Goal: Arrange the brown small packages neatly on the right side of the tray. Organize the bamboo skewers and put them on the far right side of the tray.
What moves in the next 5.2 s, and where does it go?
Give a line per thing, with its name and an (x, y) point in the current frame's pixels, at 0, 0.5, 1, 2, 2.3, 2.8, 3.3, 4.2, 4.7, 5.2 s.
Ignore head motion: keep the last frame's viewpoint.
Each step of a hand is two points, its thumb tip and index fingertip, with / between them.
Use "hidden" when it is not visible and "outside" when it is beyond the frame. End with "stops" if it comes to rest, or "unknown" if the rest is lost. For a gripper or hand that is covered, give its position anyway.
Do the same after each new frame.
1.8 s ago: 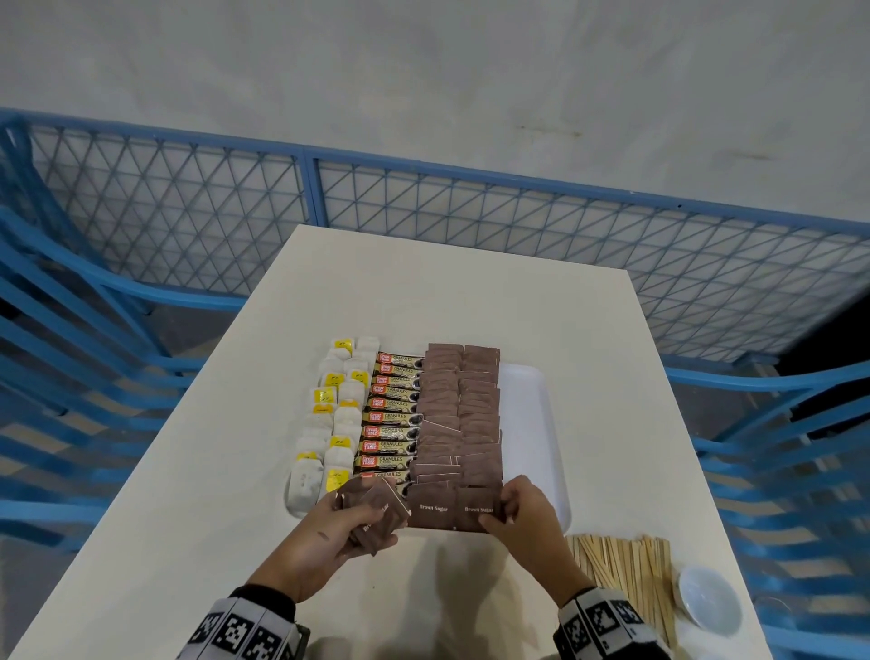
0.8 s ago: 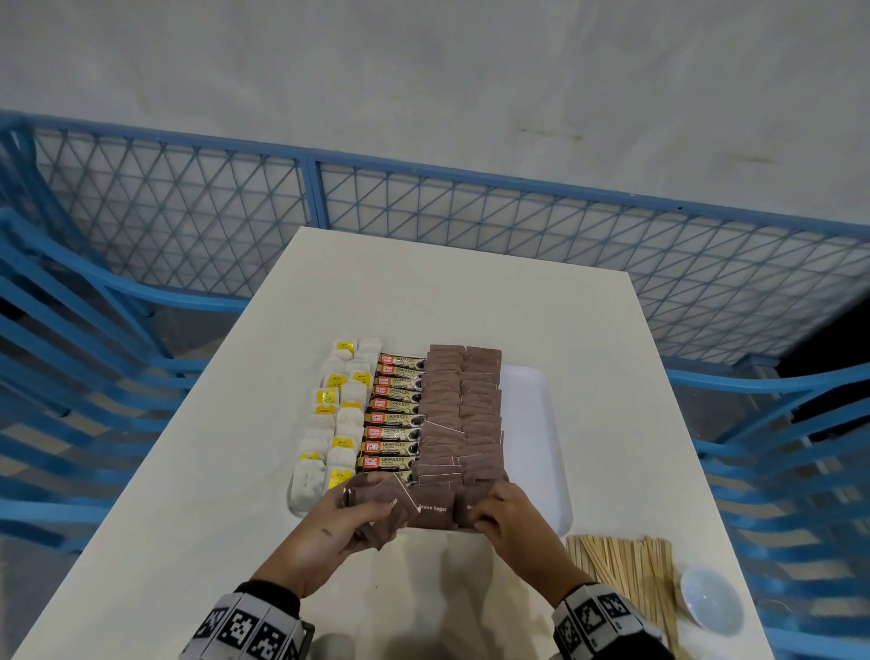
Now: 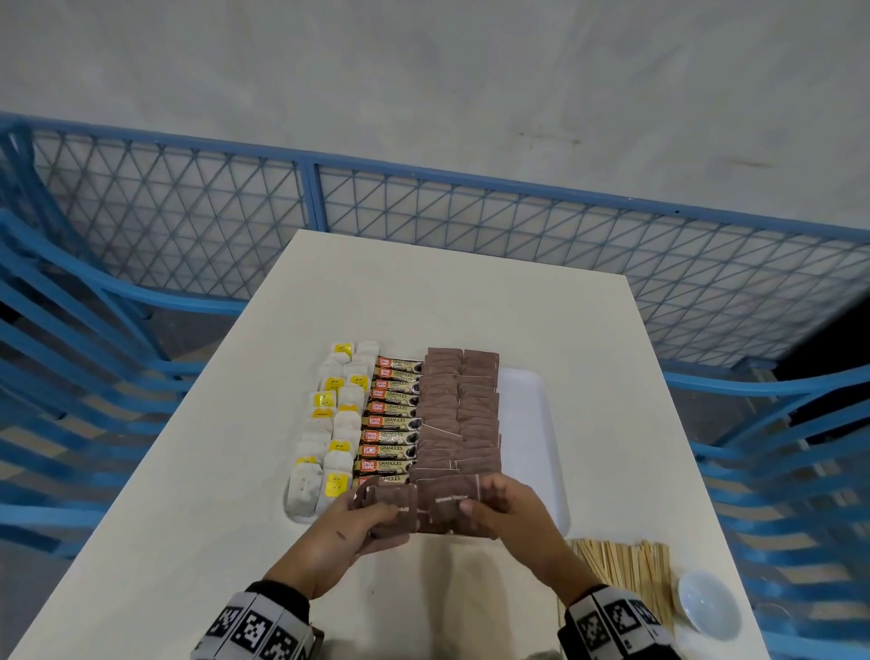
stack of brown sugar packets: (390, 508) (395, 506) (405, 501) (431, 508) (433, 510) (436, 509) (440, 504) stops
brown sugar packet: (450, 497) (474, 514) hidden hidden hidden hidden hidden hidden hidden hidden
bundle of bamboo skewers: (624, 577) (624, 577) (624, 577) (624, 577) (624, 577) (624, 577) (624, 577) (609, 598) (601, 594) (598, 590)
left hand: (398, 512)/(412, 494) (403, 510)/(402, 482) (420, 493)/(432, 485) (422, 511)/(424, 502) (433, 515)/(428, 496) (435, 541)/(434, 508) (437, 528)/(439, 499) (585, 600)/(575, 576) (593, 578)/(572, 559) (596, 574)/(593, 574)
right hand: (463, 505)/(467, 503) (478, 526)/(500, 513) (438, 511)/(440, 504) (473, 518)/(480, 506) (468, 520)/(475, 496) (466, 517)/(470, 490) (470, 515)/(475, 490) (603, 586)/(658, 582) (588, 589)/(612, 591) (595, 591)/(606, 589)

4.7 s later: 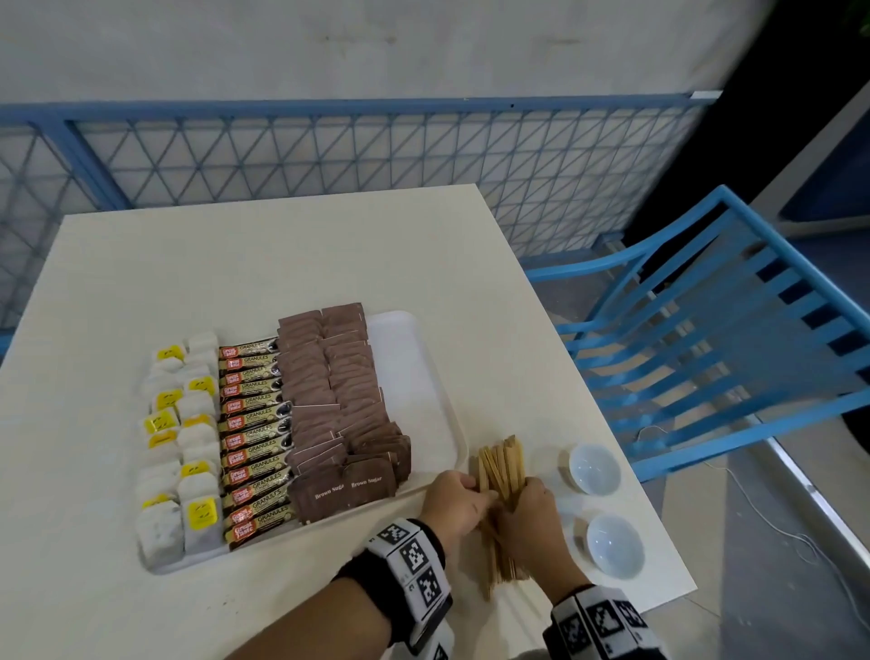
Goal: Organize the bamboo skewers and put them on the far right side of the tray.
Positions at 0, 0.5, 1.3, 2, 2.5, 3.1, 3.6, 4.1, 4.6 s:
bundle of bamboo skewers: (504, 501) (501, 498) (489, 486) (477, 459) (453, 435) (447, 448) (414, 432) (331, 493) (295, 511)
few loose bamboo skewers: hidden hidden hidden hidden (469, 541) (469, 541) (482, 497) (477, 502) (481, 494)
left hand: (496, 489)/(477, 478) (498, 483)/(497, 483) (515, 450)/(495, 470) (504, 430)/(499, 446) (475, 410)/(471, 423) (459, 405)/(464, 426) (421, 387)/(419, 400) (363, 448)/(361, 451) (330, 459)/(328, 466)
right hand: (494, 499)/(516, 491) (501, 498)/(511, 490) (482, 475)/(477, 474) (467, 465)/(488, 438) (454, 461)/(466, 428) (485, 459)/(478, 427) (469, 529)/(481, 532) (465, 569)/(468, 564) (466, 481)/(496, 477)

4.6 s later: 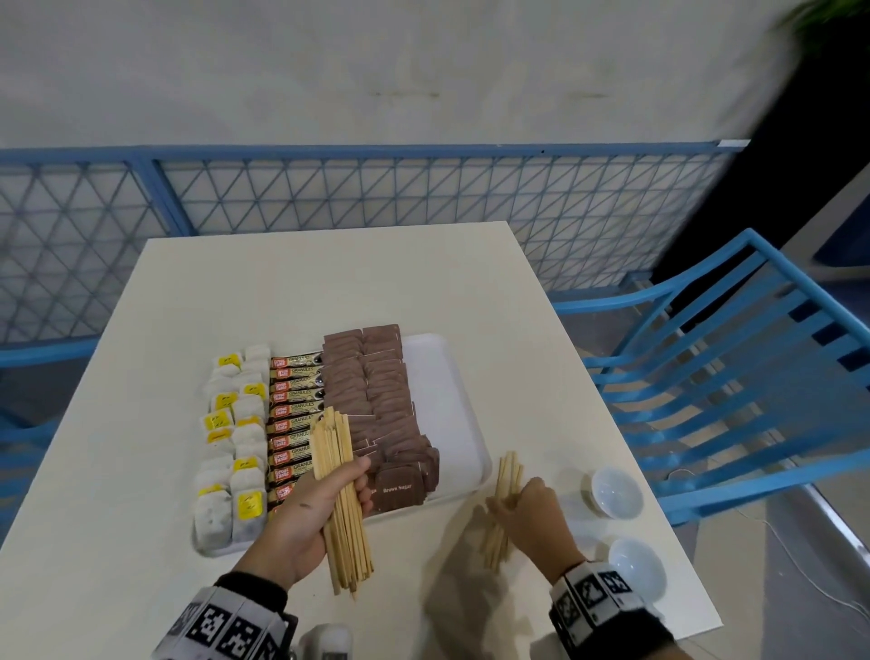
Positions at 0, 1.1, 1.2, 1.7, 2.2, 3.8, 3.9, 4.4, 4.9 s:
bundle of bamboo skewers: (341, 498) (355, 501) (361, 500) (394, 471) (383, 448) (412, 426) (414, 424) (446, 417) (411, 413)
few loose bamboo skewers: (504, 509) (515, 523) (518, 522) (426, 462) hidden hidden hidden hidden hidden
left hand: (369, 460)/(367, 465) (385, 465)/(382, 468) (390, 464)/(387, 467) (419, 422)/(413, 423) (398, 406)/(400, 404) (414, 463)/(447, 458) (435, 436)/(445, 441) (446, 475)/(439, 415) (379, 409)/(423, 424)
right hand: (490, 496)/(519, 496) (510, 502)/(514, 508) (514, 508)/(517, 511) (422, 447)/(427, 439) (404, 433)/(391, 421) (362, 430)/(388, 330) (367, 453)/(383, 376) (409, 393)/(409, 402) (364, 411)/(370, 410)

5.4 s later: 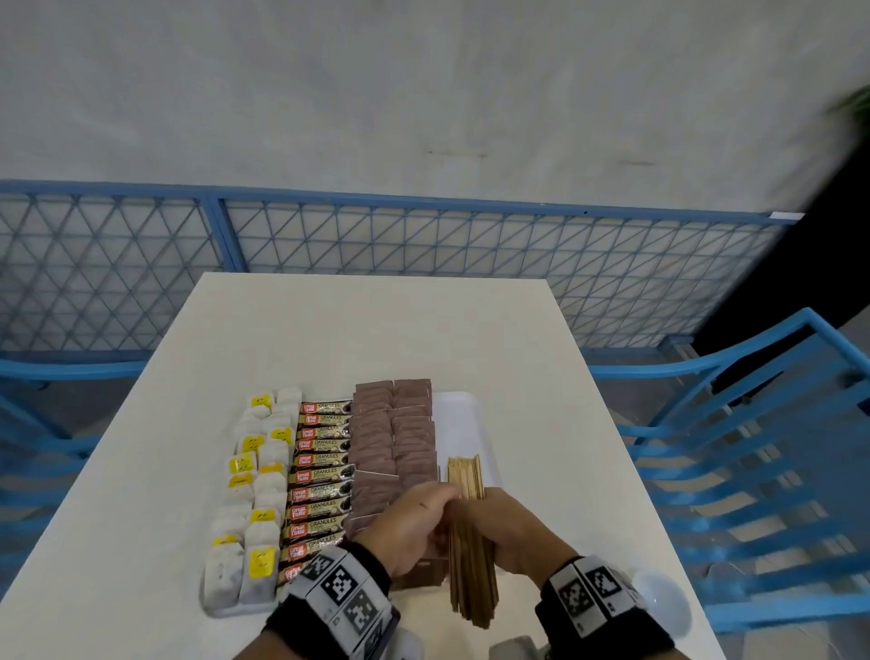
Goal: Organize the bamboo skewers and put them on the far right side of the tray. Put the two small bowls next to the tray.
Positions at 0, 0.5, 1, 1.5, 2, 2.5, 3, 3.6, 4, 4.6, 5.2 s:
bundle of bamboo skewers: (470, 540) (478, 480) (472, 478) (468, 479) (469, 477) (469, 480) (405, 357) stops
white tray: (362, 490) (362, 490) (362, 490) (362, 490) (362, 490) (362, 490) (368, 488) (366, 491) (349, 437) (329, 375) (324, 361)
left hand: (460, 487)/(475, 500) (468, 439)/(482, 453) (461, 455)/(478, 459) (458, 457)/(475, 450) (484, 527)/(472, 488) (476, 523)/(467, 494) (288, 587)/(231, 551) (231, 620)/(223, 611) (207, 538)/(207, 543) (196, 448)/(200, 450) (197, 431)/(192, 414)
right hand: (438, 512)/(434, 514) (462, 457)/(459, 460) (459, 451)/(461, 463) (485, 455)/(489, 469) (465, 423)/(445, 408) (468, 414)/(457, 390) (487, 550)/(493, 532) (493, 558)/(496, 515) (457, 501)/(471, 455) (422, 427)/(436, 394) (414, 414)/(429, 387)

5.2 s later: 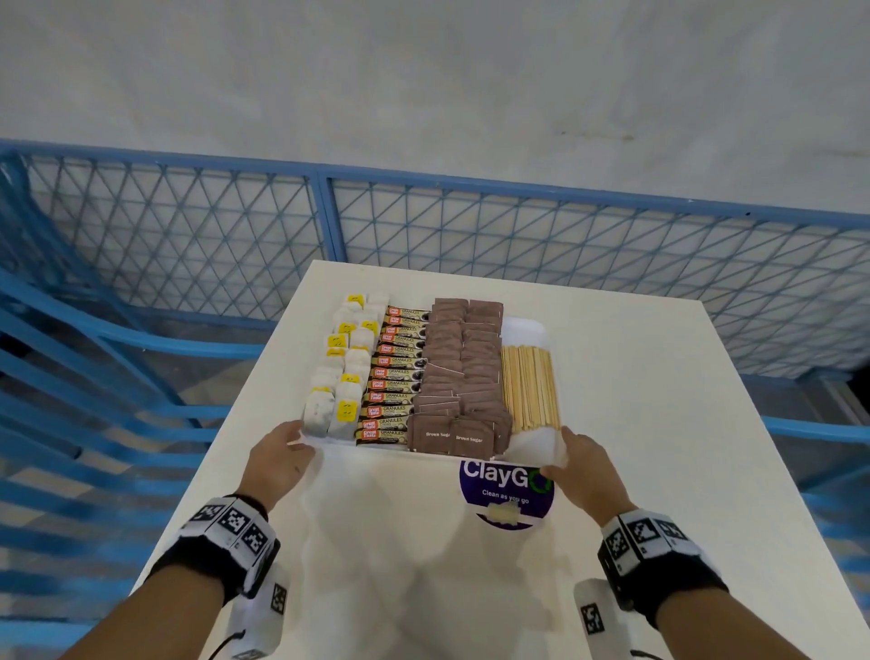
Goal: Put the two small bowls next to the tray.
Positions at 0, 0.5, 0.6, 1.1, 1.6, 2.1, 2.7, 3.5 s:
small white bowl: outside outside outside outside outside (659, 562) (598, 436) (580, 404)
small white bowl: hidden hidden hidden outside outside (806, 579) (606, 377) (583, 356)
left hand: (306, 451)/(300, 427) (439, 506)/(454, 488) (518, 541)/(533, 527) outside outside (694, 598)/(662, 517) (616, 455)/(588, 398) (594, 420)/(567, 373)
right hand: (542, 465)/(559, 431) (609, 566)/(597, 551) (657, 637)/(642, 627) outside outside (772, 596)/(797, 541) (595, 400)/(610, 366) (575, 375)/(587, 341)

